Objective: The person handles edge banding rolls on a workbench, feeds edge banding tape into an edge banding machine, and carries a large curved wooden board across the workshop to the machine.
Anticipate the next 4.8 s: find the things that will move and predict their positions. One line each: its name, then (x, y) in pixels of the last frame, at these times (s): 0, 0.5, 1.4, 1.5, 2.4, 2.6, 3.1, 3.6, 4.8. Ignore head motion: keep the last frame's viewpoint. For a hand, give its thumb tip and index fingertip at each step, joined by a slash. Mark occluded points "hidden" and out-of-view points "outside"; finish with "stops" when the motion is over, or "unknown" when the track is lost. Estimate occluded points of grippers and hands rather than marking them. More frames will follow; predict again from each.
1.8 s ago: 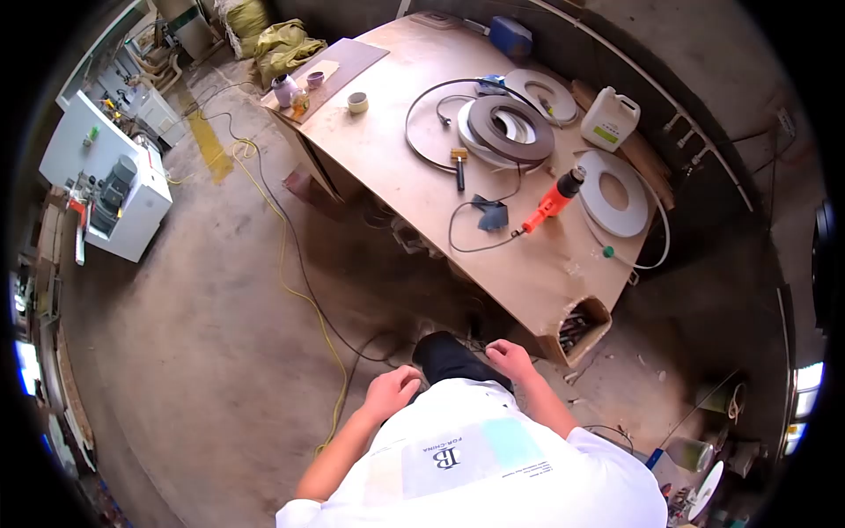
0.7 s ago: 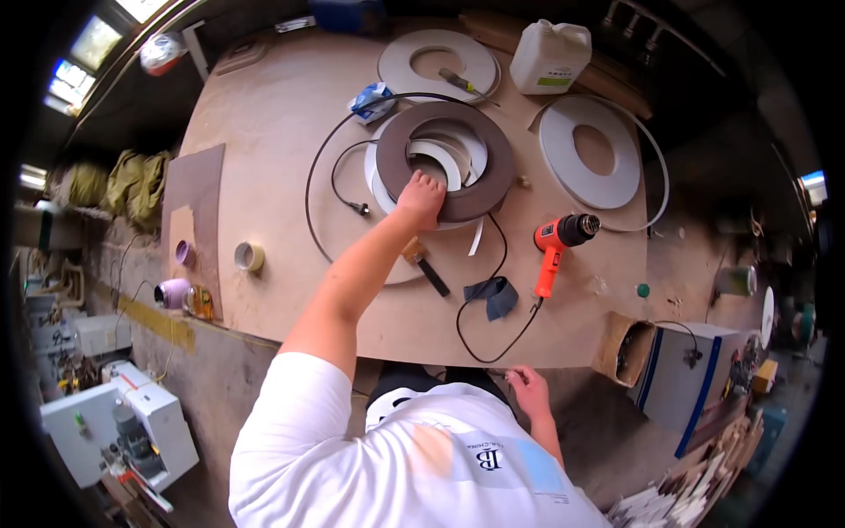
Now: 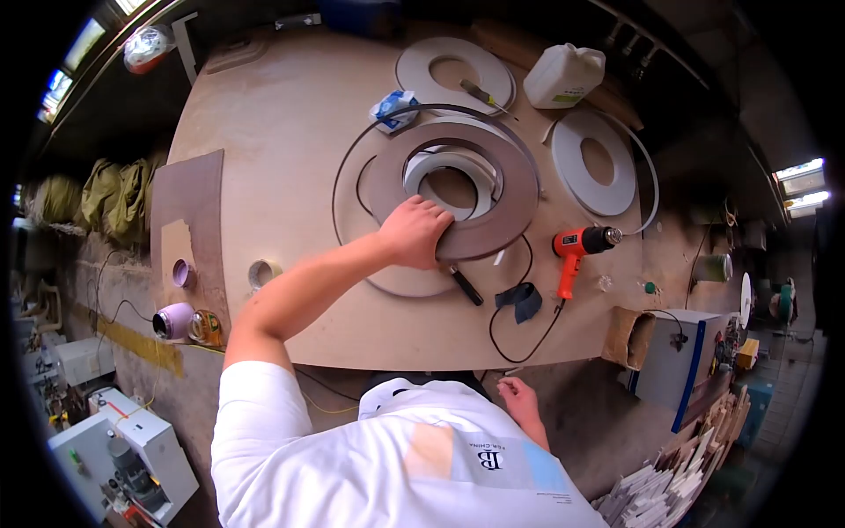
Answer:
brown edge banding roll: (452, 191) (298, 148) (268, 170) (270, 165) (278, 166) (281, 164) (271, 155) (271, 155) (281, 163)
left hand: (433, 252)/(444, 224) (309, 206)/(299, 178) (278, 198)/(267, 195) (277, 200)/(266, 198) (306, 199)/(285, 186) (316, 200)/(296, 183) (297, 182)/(281, 163) (285, 246)/(283, 243) (400, 275)/(396, 261)
right hand: (502, 386)/(502, 383) (501, 388)/(500, 386) (391, 175)/(379, 151) (386, 166)/(372, 148) (297, 258)/(294, 258) (312, 266)/(310, 265) (320, 206)/(318, 208) (340, 224)/(356, 215) (464, 237)/(473, 239)

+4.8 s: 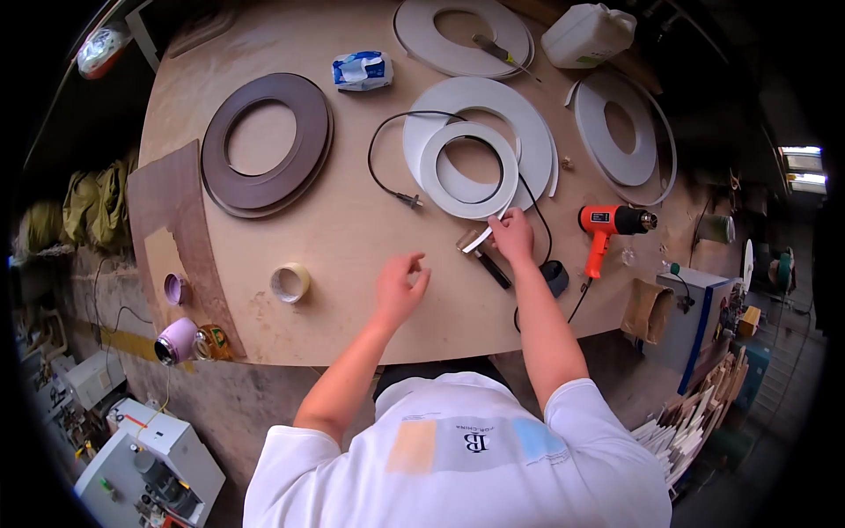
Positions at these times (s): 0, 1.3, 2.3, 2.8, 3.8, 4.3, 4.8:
small white edge banding roll: (469, 169) (370, 250) (366, 250) (366, 250) (366, 250) hidden hidden
large white edge banding roll: (481, 139) (481, 139) (485, 149) (488, 149) (551, 195) (596, 439) (600, 491)
black heat gun power cord: (520, 178) (447, 217) (366, 222) (370, 233) (384, 230) (384, 230) hidden
left hand: (427, 272)/(421, 256) (389, 296)/(385, 271) (401, 257)/(397, 251) (404, 274)/(401, 263) (514, 329)/(527, 307) (613, 491)/(616, 459) (610, 510)/(597, 510)
right hand: (491, 218)/(501, 219) (472, 241)/(471, 233) (530, 214)/(535, 212) (521, 162)/(550, 168) (598, 235)/(648, 245) (618, 468)/(638, 482) (587, 527)/outside

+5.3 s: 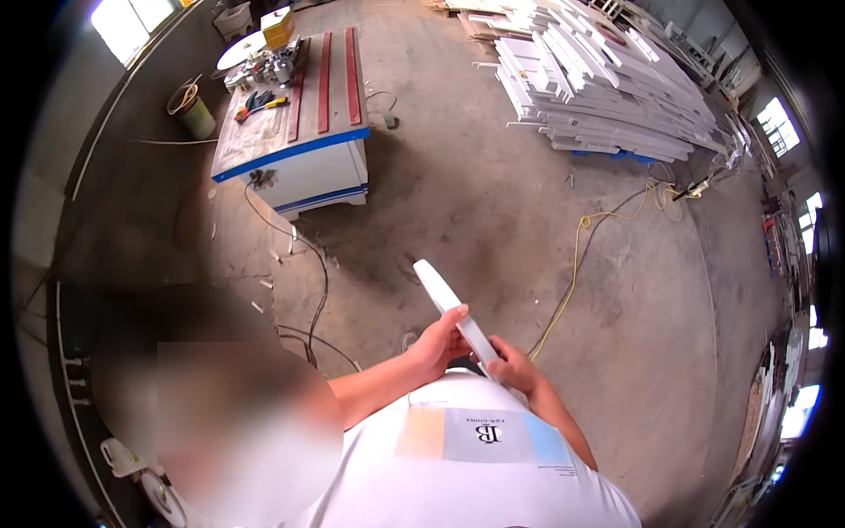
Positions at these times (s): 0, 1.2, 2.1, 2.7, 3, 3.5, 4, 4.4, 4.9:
large white edge banding roll: (456, 313) (428, 17) outside (260, 11) (246, 38) stops
left hand: (460, 307)/(478, 326) (434, 11)/(439, 20) outside (265, 4)/(261, 8) (256, 30)/(253, 35) (265, 37)/(267, 40) (268, 38)/(270, 39) (257, 43)/(258, 43) (255, 48)/(257, 52)
right hand: (490, 361)/(479, 341) (442, 18)/(441, 24) outside (345, 1)/(348, 3) (305, 9)/(308, 10) (243, 28)/(241, 30) (246, 45)/(245, 48) (239, 50)/(235, 52) (239, 52)/(238, 53)

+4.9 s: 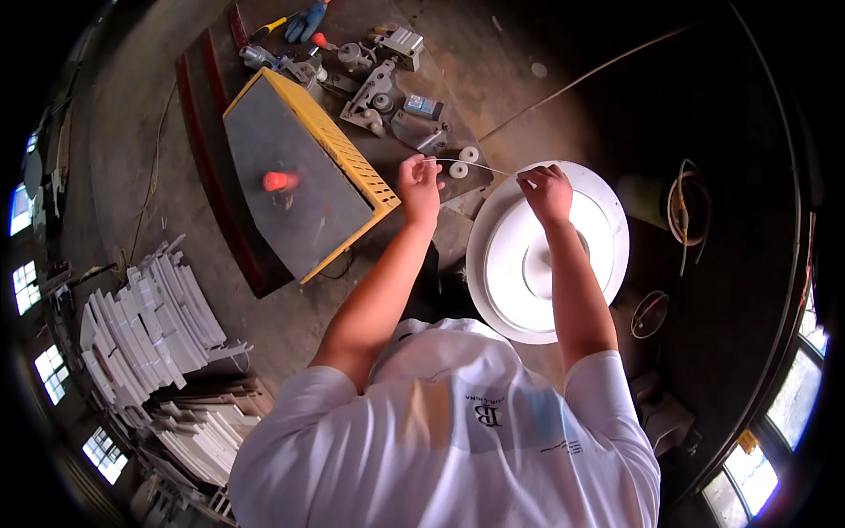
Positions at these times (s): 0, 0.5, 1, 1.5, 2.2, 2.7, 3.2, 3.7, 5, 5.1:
short edge banding scrap: hidden hidden hidden (395, 128) (423, 231) hidden hidden hidden hidden hidden
left hand: (433, 161)/(426, 156) (410, 153)/(407, 145) (411, 138)/(402, 135) (396, 129)/(396, 136) (420, 251)/(419, 255) (422, 186)/(413, 172) (413, 140)/(405, 124) (414, 135)/(404, 119) (377, 275)/(374, 271) (372, 277)/(370, 272)
right hand: (525, 180)/(525, 177) (497, 179)/(496, 175) (506, 180)/(509, 172) (489, 177)/(494, 175) (492, 176)/(498, 177) (496, 178)/(499, 168) (515, 181)/(516, 179) (488, 178)/(490, 167) (407, 126)/(412, 128) (399, 123)/(407, 120)

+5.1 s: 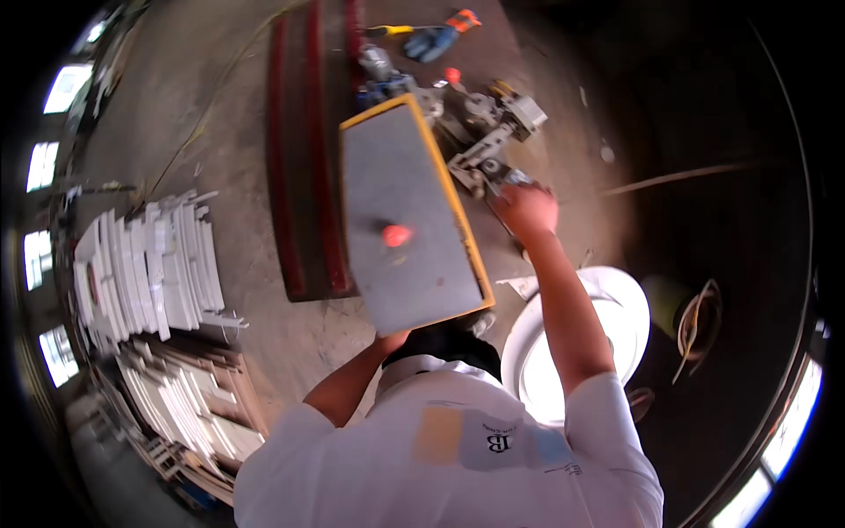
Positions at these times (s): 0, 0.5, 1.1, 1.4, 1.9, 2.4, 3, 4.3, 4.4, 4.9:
large white edge banding roll: (578, 354) (567, 368) (567, 368) (567, 368) hidden hidden hidden hidden hidden hidden
left hand: (414, 320)/(412, 315) (395, 388)/(394, 382) (371, 432)/(371, 428) (343, 427)/(344, 423) (242, 387)/(247, 386) (218, 324)/(222, 326) (171, 240)/(175, 243) (130, 152)/(131, 152) (121, 149)/(122, 149) (111, 136)/(113, 134)
right hand: (504, 198)/(510, 197) (479, 393)/(480, 386) (418, 421)/(415, 409) (354, 399)/(356, 388) (253, 346)/(259, 340) (212, 233)/(220, 235) (172, 159)/(178, 159) (139, 89)/(141, 90) stops

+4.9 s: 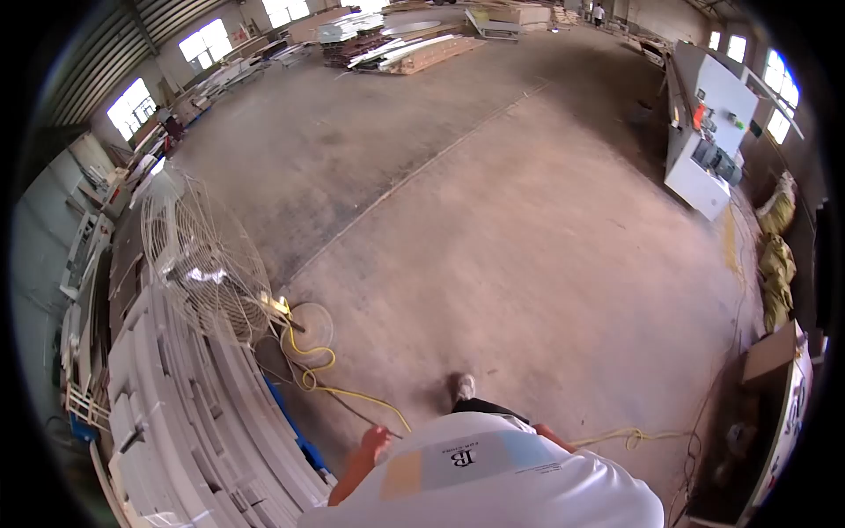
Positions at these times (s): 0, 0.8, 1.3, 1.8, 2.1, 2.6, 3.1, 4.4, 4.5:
left hand: (386, 426)/(391, 427) (373, 313)/(375, 318) (367, 204)/(369, 208) (377, 223)/(381, 224) (384, 219)/(386, 222) (350, 224)/(356, 228) (383, 226)/(387, 232) (375, 226)/(375, 232) (361, 232)/(362, 235)
right hand: (524, 425)/(523, 429) (499, 281)/(498, 281) (462, 205)/(465, 209) (432, 152)/(436, 155) (401, 161)/(403, 166) (371, 154)/(376, 158) (338, 173)/(341, 176) (360, 171)/(362, 174) (360, 168)/(362, 170)

